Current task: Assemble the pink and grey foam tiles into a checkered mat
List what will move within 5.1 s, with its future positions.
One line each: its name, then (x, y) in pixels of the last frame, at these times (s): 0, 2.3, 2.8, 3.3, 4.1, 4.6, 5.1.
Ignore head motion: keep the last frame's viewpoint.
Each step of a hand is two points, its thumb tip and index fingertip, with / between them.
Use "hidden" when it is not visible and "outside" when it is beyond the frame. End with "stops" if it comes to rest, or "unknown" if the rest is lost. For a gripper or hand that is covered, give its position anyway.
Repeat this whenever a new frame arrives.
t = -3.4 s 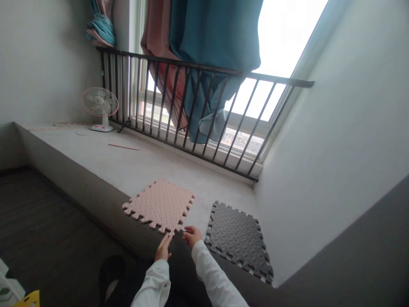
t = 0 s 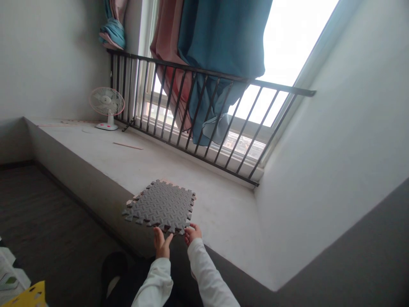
grey foam tile: (162, 206) hidden (159, 190) (160, 189) (220, 234) (231, 237) (235, 237)

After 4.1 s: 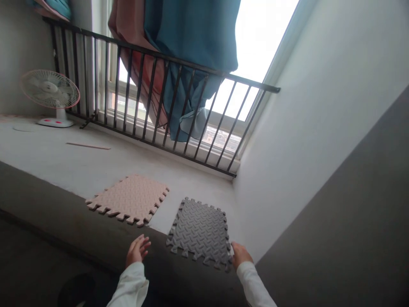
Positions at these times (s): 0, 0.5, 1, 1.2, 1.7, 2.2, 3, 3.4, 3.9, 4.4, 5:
pink foam tile: (131, 198) (131, 198) (131, 198) (131, 198) (131, 198) (131, 198) (131, 198) (141, 203) (152, 209) (183, 223) (180, 219)
grey foam tile: (200, 230) (214, 234) (219, 232) (221, 231) (232, 229) (232, 227) (224, 226) (225, 225) stops
left hand: (145, 238)/(144, 235) (174, 250)/(176, 242) (180, 248)/(179, 242) (180, 248)/(178, 241) (189, 239)/(186, 234) (188, 236)/(187, 232) (146, 230)/(144, 224) unknown
right hand: (235, 257)/(228, 247) (213, 275)/(212, 252) (216, 272)/(215, 256) (216, 271)/(215, 256) (227, 271)/(225, 255) (228, 271)/(225, 254) (227, 249)/(228, 237) unknown

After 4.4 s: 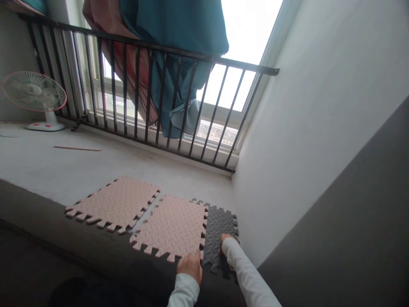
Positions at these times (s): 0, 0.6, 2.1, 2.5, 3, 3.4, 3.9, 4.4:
pink foam tile: (173, 226) (170, 222) (156, 213) stops
left hand: (197, 267)/(199, 252) (190, 252)/(194, 246) (175, 240)/(179, 232) (173, 240)/(178, 234) (176, 245)/(177, 235) (178, 237)/(176, 235) (180, 238)/(183, 226) (180, 241)/(184, 229)

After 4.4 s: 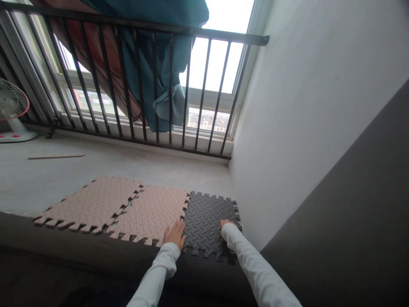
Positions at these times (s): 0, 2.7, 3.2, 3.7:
left hand: (183, 236)/(185, 223) (184, 216)/(188, 204) (190, 218)/(189, 207) (191, 206)/(190, 200)

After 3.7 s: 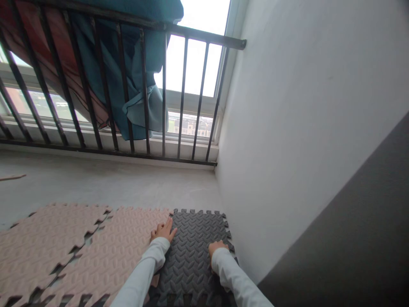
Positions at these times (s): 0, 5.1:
pink foam tile: (118, 252) (104, 252)
pink foam tile: (42, 247) (179, 222)
right hand: (209, 257)/(210, 248) (187, 270)/(190, 245)

